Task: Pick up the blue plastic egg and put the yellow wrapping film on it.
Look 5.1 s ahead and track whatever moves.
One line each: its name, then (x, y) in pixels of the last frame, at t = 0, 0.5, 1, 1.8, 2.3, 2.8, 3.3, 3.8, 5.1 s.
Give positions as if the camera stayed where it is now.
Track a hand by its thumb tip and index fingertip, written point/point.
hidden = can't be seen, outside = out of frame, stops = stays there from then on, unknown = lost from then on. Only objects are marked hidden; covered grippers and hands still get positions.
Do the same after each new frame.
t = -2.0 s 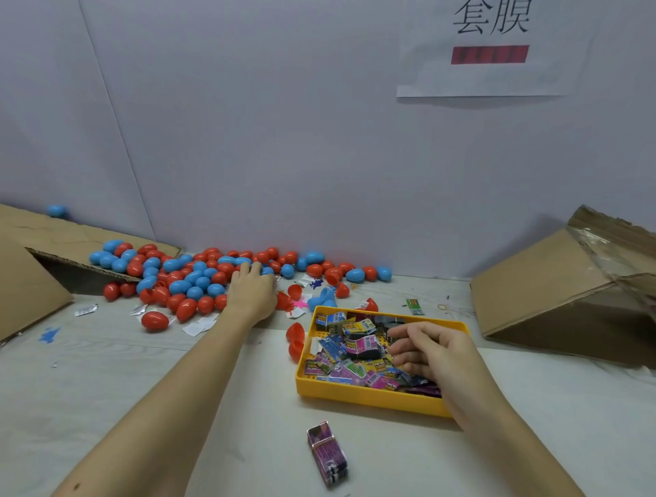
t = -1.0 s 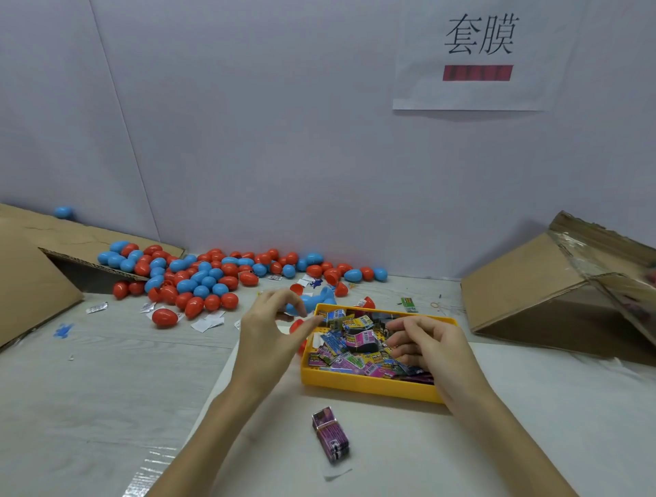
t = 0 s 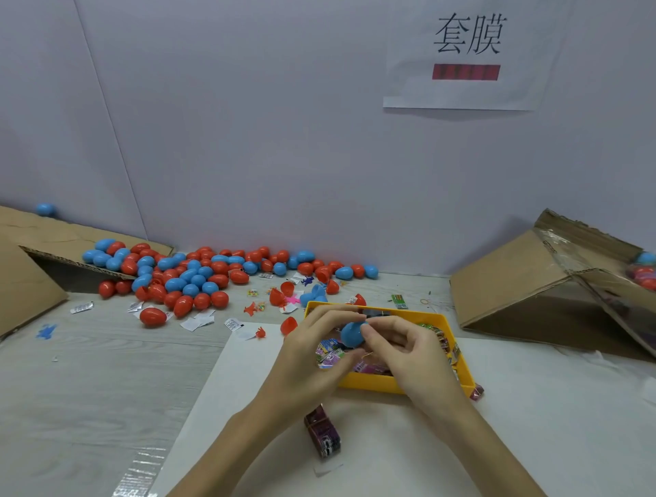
blue plastic egg: (353, 334) (331, 321) (333, 326) (331, 341) (319, 337) (332, 345) (345, 328) (348, 331) (353, 319)
yellow wrapping film: hidden hidden (395, 336) (353, 338) (355, 322) (376, 319) (369, 327) (364, 329) (367, 318)
left hand: (360, 348)/(364, 315) (336, 324)/(350, 307) (343, 337)/(349, 311) (362, 343)/(355, 333) (356, 325)/(351, 327) (367, 334)/(367, 332) (356, 335)/(355, 316) (362, 341)/(357, 313) (362, 339)/(354, 300)
right hand: (364, 328)/(360, 321) (392, 340)/(395, 338) (395, 338)/(397, 343) (363, 342)/(349, 337) (356, 329)/(358, 325) (371, 321)/(363, 316) (376, 317)/(371, 326) (364, 326)/(359, 326) (364, 326)/(364, 310)

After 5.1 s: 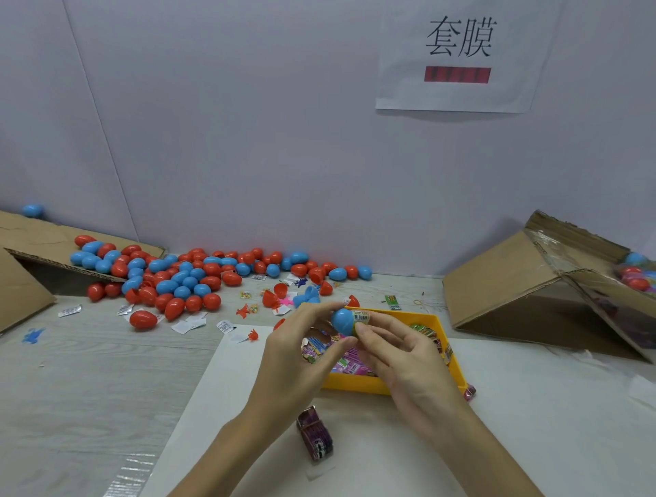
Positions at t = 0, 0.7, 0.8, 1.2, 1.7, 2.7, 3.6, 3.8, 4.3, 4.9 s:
blue plastic egg: (345, 321) (341, 321) (341, 321) (343, 323) (346, 329) (349, 329) (344, 324) (342, 326) (343, 328) (348, 340)
yellow wrapping film: (360, 320) (349, 331) (349, 331) (347, 338) (346, 342) (351, 337) (354, 327) (343, 327) (340, 325) (346, 339)
left hand: (355, 341)/(347, 302) (340, 330)/(345, 296) (340, 331)/(344, 297) (338, 329)/(344, 303) (338, 324)/(347, 308) (344, 324)/(354, 308) (342, 323)/(350, 305) (331, 319)/(338, 302) (331, 312)/(336, 304) (339, 354)/(347, 331)
right hand: (357, 328)/(357, 312) (344, 329)/(325, 327) (346, 330)/(326, 328) (344, 328)/(326, 328) (345, 333)/(320, 336) (355, 317)/(334, 320) (347, 334)/(352, 317) (340, 337)/(343, 312) (344, 338)/(345, 325) (335, 341)/(345, 327)

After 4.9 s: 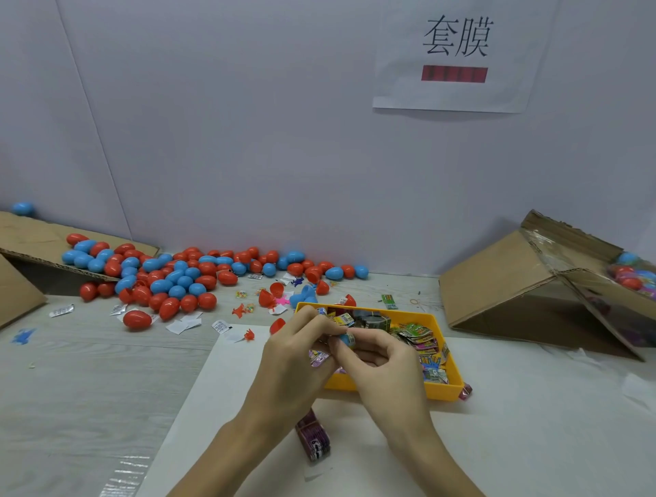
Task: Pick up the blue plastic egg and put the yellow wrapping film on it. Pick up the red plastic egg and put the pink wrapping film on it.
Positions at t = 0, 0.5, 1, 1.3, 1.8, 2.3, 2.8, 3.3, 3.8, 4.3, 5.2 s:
blue plastic egg: (345, 339) (343, 335) (551, 239) hidden hidden hidden hidden hidden hidden hidden hidden
yellow wrapping film: (343, 338) (342, 334) (549, 232) hidden hidden hidden hidden hidden hidden hidden hidden
red plastic egg: hidden hidden hidden hidden hidden hidden (233, 270) (262, 275) (349, 338) (348, 334) (327, 317)
left hand: (336, 354)/(344, 330) (339, 356)/(345, 325) (329, 325)/(325, 310) (301, 316)/(301, 321) (240, 280)/(235, 267) (237, 280)/(234, 275) (249, 280)/(247, 274) (272, 283)/(271, 267) (362, 351)/(360, 318) (357, 343)/(356, 318) (323, 315)/(331, 304)
right hand: (333, 340)/(342, 327) (328, 341)/(338, 325) (527, 242)/(499, 237) (428, 301)/(412, 295) (382, 325)/(373, 328) (381, 325)/(373, 330) (383, 324)/(375, 329) (386, 321)/(377, 326) (364, 329)/(352, 314) (361, 322)/(357, 318) (354, 347)/(362, 347)

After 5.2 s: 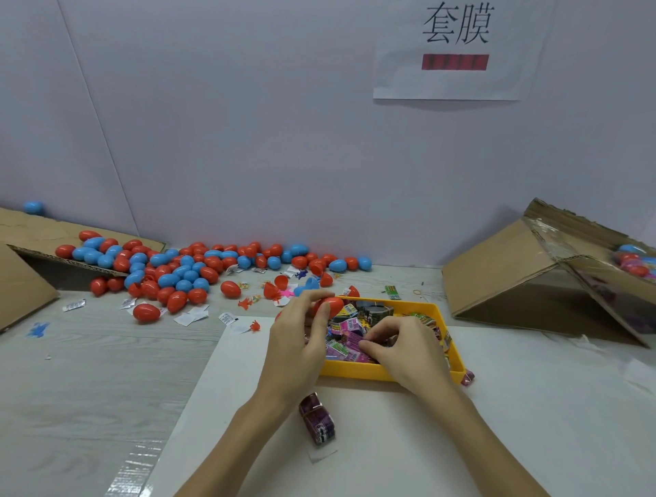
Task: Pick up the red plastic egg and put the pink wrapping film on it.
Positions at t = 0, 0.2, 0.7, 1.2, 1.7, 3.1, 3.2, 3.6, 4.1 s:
red plastic egg: (330, 306) (330, 307) (328, 318) (325, 322) (340, 319) (348, 314) (349, 311) (352, 311) (354, 312)
pink wrapping film: (356, 342) (358, 326) (363, 320) (354, 316) (365, 319) (361, 311) (363, 309) (362, 321) (362, 319)
left hand: (326, 304)/(334, 294) (325, 303)/(334, 297) (323, 310)/(343, 319) (349, 319)/(347, 314) (347, 321)/(351, 288) (351, 322)/(346, 297) (355, 324)/(348, 293) (351, 324)/(352, 284) (352, 320)/(352, 290)
right hand: (357, 336)/(365, 336) (365, 323)/(367, 328) (373, 316)/(369, 310) (358, 321)/(352, 314) (374, 308)/(367, 319) (362, 315)/(360, 306) (361, 312)/(358, 305) (362, 309)/(348, 311) (361, 307)/(345, 314)

